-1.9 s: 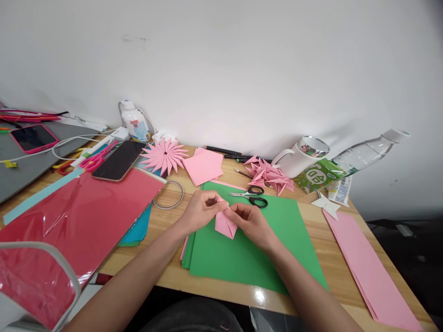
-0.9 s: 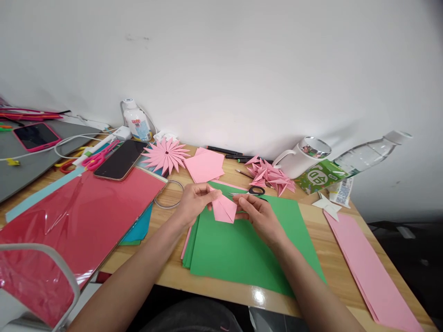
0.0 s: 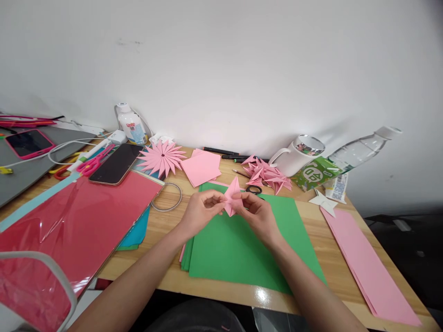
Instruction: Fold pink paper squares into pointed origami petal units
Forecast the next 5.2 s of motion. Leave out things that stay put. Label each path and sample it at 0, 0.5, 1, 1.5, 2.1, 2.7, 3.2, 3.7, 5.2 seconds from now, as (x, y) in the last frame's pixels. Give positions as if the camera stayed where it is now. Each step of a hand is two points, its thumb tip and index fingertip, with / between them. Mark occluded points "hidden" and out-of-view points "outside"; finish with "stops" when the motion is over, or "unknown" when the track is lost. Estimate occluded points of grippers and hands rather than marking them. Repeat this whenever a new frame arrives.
pink folded origami petal: (231, 197) (231, 196) (230, 194) (229, 198) (230, 209) (230, 211) (228, 209) (229, 214) (231, 216)
left hand: (231, 205)/(227, 205) (229, 204)/(227, 198) (228, 202)/(228, 199) (230, 203)/(230, 197) (231, 205)/(230, 203) (230, 198)/(233, 211) (232, 203)/(232, 208) (235, 208)/(235, 213) (234, 205)/(229, 218)

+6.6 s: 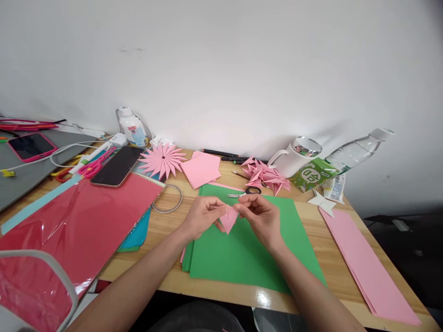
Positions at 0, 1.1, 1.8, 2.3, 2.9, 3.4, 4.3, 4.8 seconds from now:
pink folded origami petal: (228, 219) (228, 209) (226, 202) (220, 200) (222, 202) (221, 200) (222, 204) (221, 205)
left hand: (234, 209)/(230, 215) (231, 209)/(223, 214) (231, 211)/(226, 214) (228, 204)/(225, 206) (231, 207)/(225, 208) (230, 204)/(225, 206) (227, 209)/(228, 207) (225, 208)/(226, 207)
right hand: (236, 206)/(240, 203) (234, 206)/(232, 198) (228, 211)/(224, 196) (232, 208)/(231, 207) (231, 211)/(231, 207) (230, 212)/(230, 204) (229, 211)/(232, 209) (229, 212)/(230, 209)

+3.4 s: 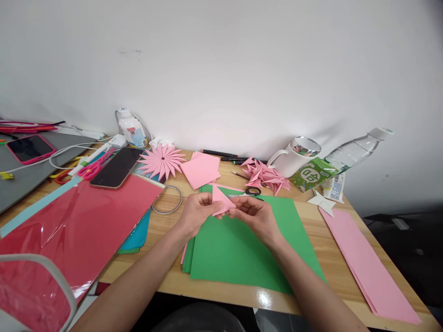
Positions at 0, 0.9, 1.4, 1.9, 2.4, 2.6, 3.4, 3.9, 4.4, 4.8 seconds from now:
pink folded origami petal: (221, 201) (221, 205) (220, 205) (217, 204) (216, 205) (217, 206) (224, 217) (225, 214) (226, 215) (225, 204)
left hand: (229, 205)/(225, 206) (227, 210)/(228, 207) (225, 209)/(226, 207) (220, 207)/(222, 203) (219, 208)/(223, 204) (219, 209)/(221, 205) (226, 216)/(227, 209) (231, 213)/(224, 213) (231, 213)/(225, 216) (231, 209)/(222, 213)
right hand: (230, 213)/(230, 205) (229, 212)/(232, 210) (229, 213)/(230, 210) (232, 211)/(231, 210) (235, 212)/(228, 213) (234, 212)/(228, 210) (228, 213)/(229, 219) (228, 213)/(229, 216) (229, 210)/(230, 216) (228, 207)/(229, 212)

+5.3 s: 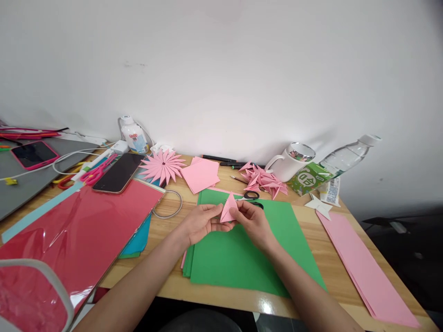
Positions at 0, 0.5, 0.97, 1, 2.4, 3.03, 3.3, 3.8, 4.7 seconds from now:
left hand: (225, 204)/(229, 215) (229, 209)/(227, 221) (234, 212)/(222, 222) (234, 212)/(222, 222) (234, 210)/(229, 217) (234, 211)/(231, 213) (230, 207)/(228, 209) (229, 207)/(228, 210) (230, 210)/(226, 205)
right hand: (230, 210)/(231, 212) (231, 210)/(233, 213) (232, 208)/(234, 214) (232, 208)/(234, 214) (231, 211)/(230, 214) (234, 207)/(234, 209) (232, 209)/(228, 208) (232, 213)/(227, 203) (232, 210)/(232, 208)

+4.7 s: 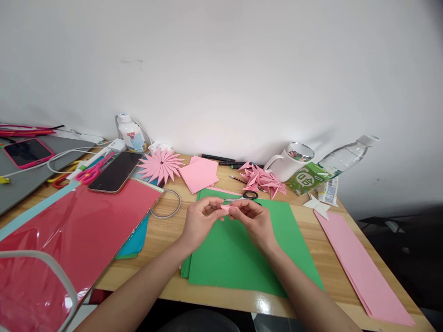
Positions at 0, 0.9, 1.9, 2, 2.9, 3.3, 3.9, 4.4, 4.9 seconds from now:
left hand: (229, 210)/(224, 204) (231, 210)/(225, 210) (228, 206)/(228, 211) (229, 208)/(228, 211) (229, 218)/(227, 205) (231, 213)/(228, 216) (232, 212)/(233, 213) (232, 210)/(234, 213) (233, 211)/(233, 218)

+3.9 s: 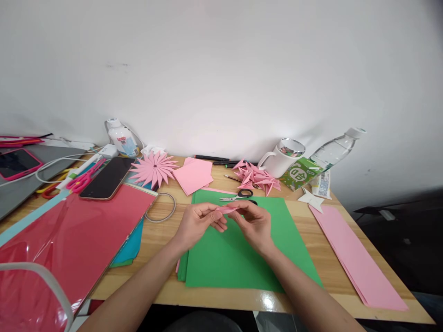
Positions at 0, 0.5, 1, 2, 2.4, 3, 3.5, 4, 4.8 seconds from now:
pink folded origami petal: (227, 209) (227, 210) (226, 211) (226, 212) (225, 213) (222, 208) (243, 183) stops
left hand: (225, 212)/(227, 213) (225, 211)/(228, 214) (227, 212)/(227, 219) (228, 217)/(223, 225) (225, 216)/(221, 227) (218, 210)/(217, 215) (188, 195)/(190, 180) (187, 194)/(191, 180) (184, 191)/(187, 190)
right hand: (230, 212)/(228, 208) (225, 217)/(228, 204) (228, 210)/(231, 209) (226, 209)/(226, 207) (227, 207)/(223, 206) (229, 204)/(229, 205) (250, 190)/(251, 187) (240, 195)/(238, 194) (231, 202)/(230, 195)

